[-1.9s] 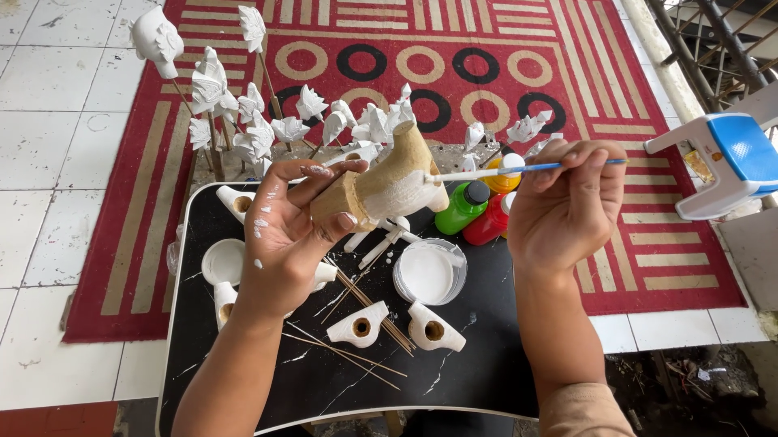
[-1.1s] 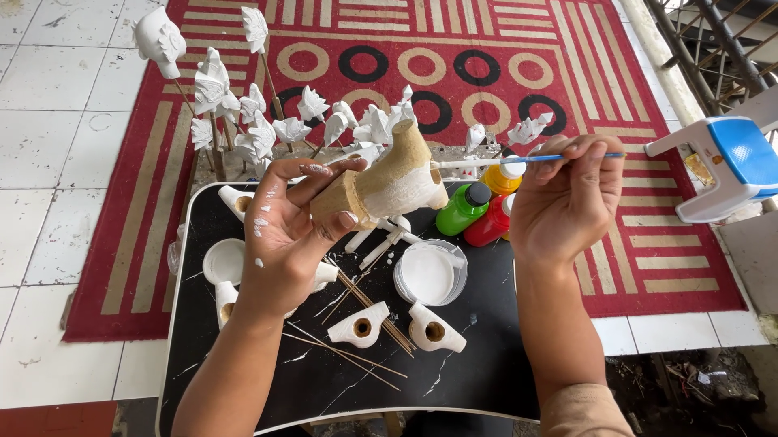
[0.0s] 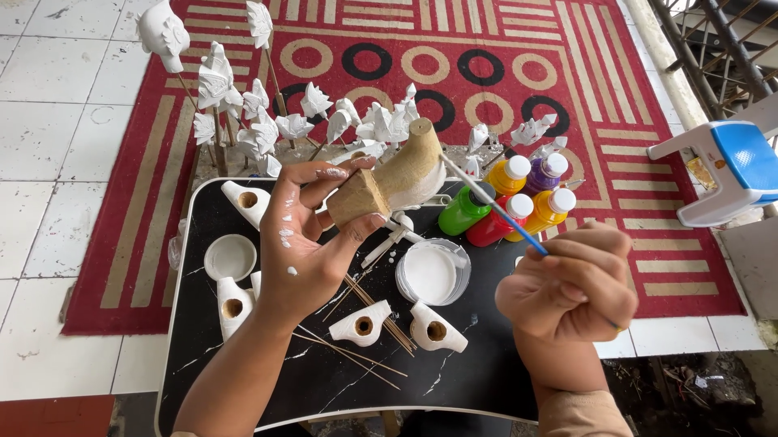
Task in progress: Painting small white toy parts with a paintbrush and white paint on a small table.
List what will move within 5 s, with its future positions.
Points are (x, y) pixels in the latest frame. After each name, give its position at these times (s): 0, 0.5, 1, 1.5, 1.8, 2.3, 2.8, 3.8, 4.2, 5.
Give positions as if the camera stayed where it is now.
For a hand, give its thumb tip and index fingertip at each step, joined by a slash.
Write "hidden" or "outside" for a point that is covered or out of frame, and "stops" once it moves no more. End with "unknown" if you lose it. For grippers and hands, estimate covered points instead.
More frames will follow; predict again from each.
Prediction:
left hand: (380, 221)/(339, 180) (381, 222)/(340, 183) (380, 221)/(339, 180) (387, 227)/(347, 187) (377, 223)/(338, 185) (367, 213)/(325, 177) (369, 214)/(334, 178) (388, 233)/(359, 197) (388, 233)/(359, 196) (395, 231)/(367, 195)
right hand: (582, 292)/(551, 270) (546, 299)/(509, 286) (554, 311)/(516, 287) (638, 211)/(617, 211) (655, 197)/(637, 201) (437, 253)/(431, 255) (482, 208)/(470, 221) (589, 147)/(569, 156) (585, 140)/(565, 150) (521, 278)/(502, 267)

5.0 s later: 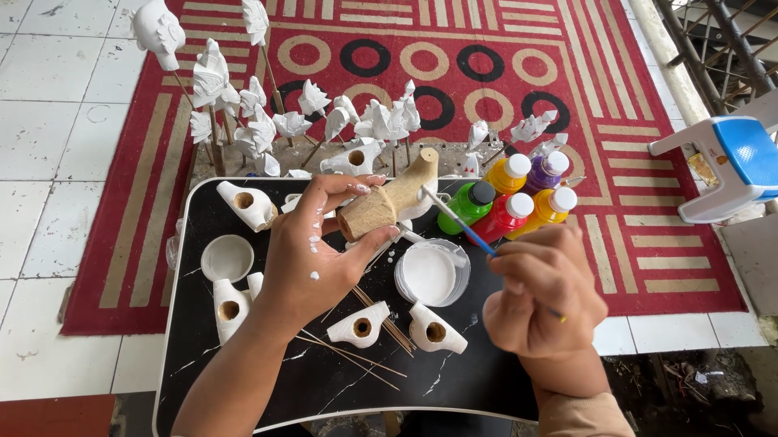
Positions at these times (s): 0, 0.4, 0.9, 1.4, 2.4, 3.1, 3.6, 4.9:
left hand: (394, 232)/(365, 195) (396, 230)/(364, 192) (394, 228)/(359, 193) (385, 226)/(348, 190) (385, 225)/(347, 192) (391, 231)/(355, 194) (392, 232)/(357, 199) (391, 235)/(359, 201)
right hand: (522, 281)/(503, 269) (534, 286)/(511, 274) (543, 271)/(516, 266) (559, 259)/(540, 254) (554, 264)/(518, 262) (566, 225)/(541, 222) (591, 222)/(567, 222) (610, 224)/(583, 223)

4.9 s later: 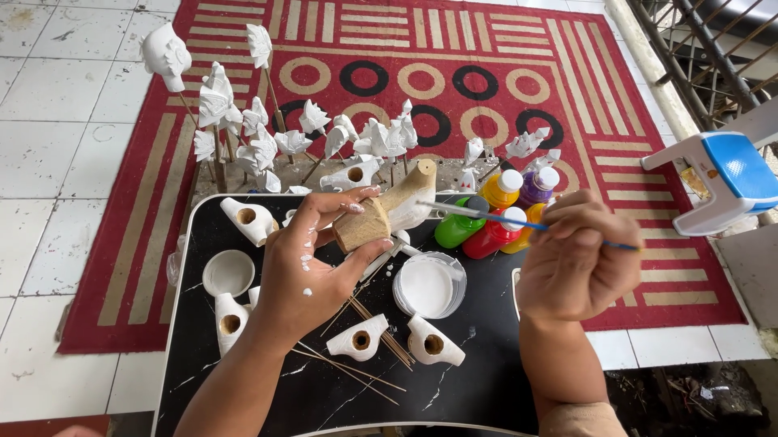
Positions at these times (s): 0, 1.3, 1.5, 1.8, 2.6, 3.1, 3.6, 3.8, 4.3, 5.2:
left hand: (387, 246)/(356, 213) (384, 243)/(353, 209) (383, 246)/(352, 213) (384, 243)/(353, 211) (383, 242)/(352, 210) (374, 236)/(343, 205) (376, 236)/(345, 206) (374, 235)/(346, 204) (383, 246)/(355, 212) (398, 261)/(371, 225)
right hand: (592, 233)/(568, 232) (577, 279)/(546, 267) (588, 248)/(561, 238) (560, 273)/(531, 259) (573, 285)/(532, 275) (525, 227)/(504, 250) (433, 254)/(428, 259) (435, 252)/(435, 261) (532, 209)/(513, 225) (554, 174)/(535, 184)

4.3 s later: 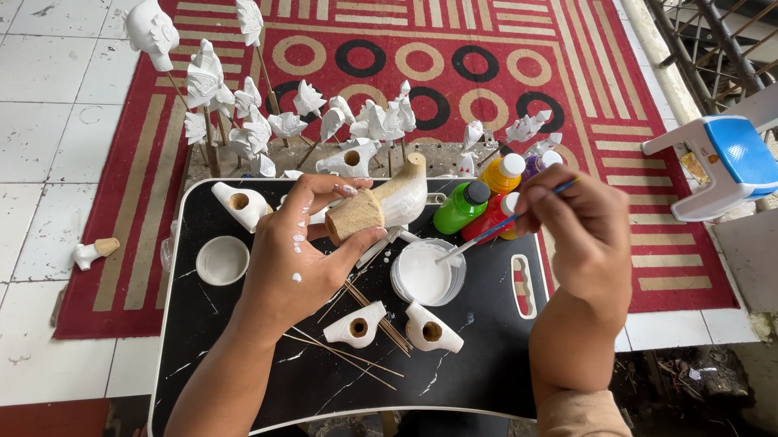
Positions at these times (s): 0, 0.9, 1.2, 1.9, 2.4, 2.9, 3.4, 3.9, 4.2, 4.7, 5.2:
left hand: (383, 233)/(352, 198) (397, 249)/(370, 211) (395, 247)/(378, 202) (394, 246)/(378, 199) (394, 245)/(376, 200) (395, 242)/(374, 201) (391, 241)/(366, 208) (389, 240)/(369, 198) (388, 239)/(367, 199) (390, 242)/(359, 210) (387, 233)/(353, 204)
right hand: (538, 194)/(517, 211) (562, 158)/(541, 168) (587, 165)/(565, 169) (584, 182)/(556, 193) (608, 179)/(580, 189) (589, 217)/(561, 217) (573, 248)/(546, 244) (559, 259)/(533, 253) (583, 248)/(557, 237) (613, 243)/(576, 235) (562, 256)/(532, 246)

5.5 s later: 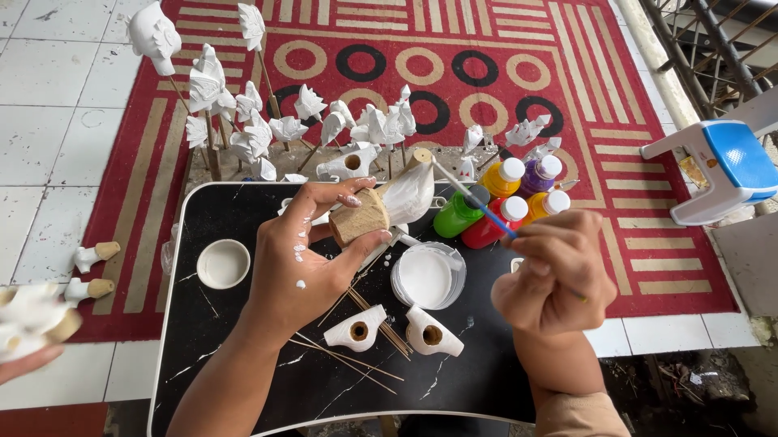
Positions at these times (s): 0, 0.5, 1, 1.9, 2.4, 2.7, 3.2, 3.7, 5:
left hand: (386, 236)/(353, 207) (381, 240)/(348, 208) (382, 238)/(349, 207) (387, 236)/(350, 212) (381, 228)/(355, 215) (381, 228)/(358, 225) stops
right hand: (548, 262)/(519, 249) (598, 239)/(575, 227) (561, 275)/(534, 259) (573, 278)/(547, 263) (578, 253)/(545, 244) (571, 230)/(536, 226) (575, 242)/(543, 239) (570, 222)/(544, 217) (571, 230)/(548, 223)

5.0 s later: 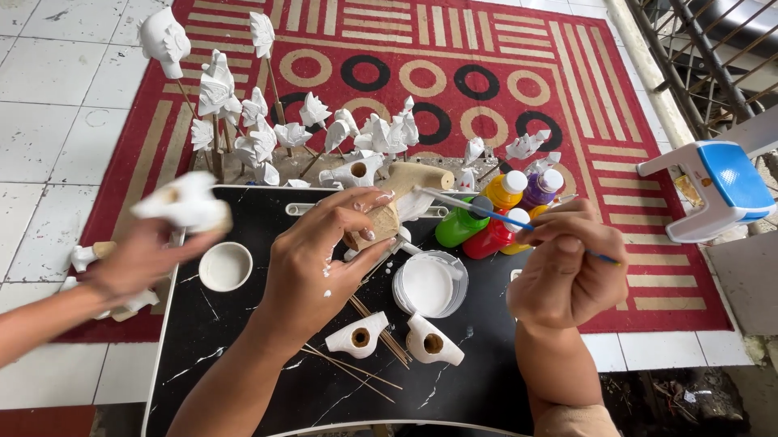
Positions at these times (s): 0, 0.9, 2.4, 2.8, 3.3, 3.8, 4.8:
left hand: (391, 242)/(369, 235) (393, 240)/(371, 232) (391, 239)/(352, 227) (380, 229)/(359, 191) (382, 241)/(372, 205) (379, 229)/(362, 182) (365, 217)/(337, 182)
right hand: (575, 242)/(552, 235) (562, 267)/(539, 257) (463, 257)/(451, 260) (440, 270)/(432, 270) (439, 270)/(432, 271) (438, 270)/(431, 270) (551, 208)/(527, 221)

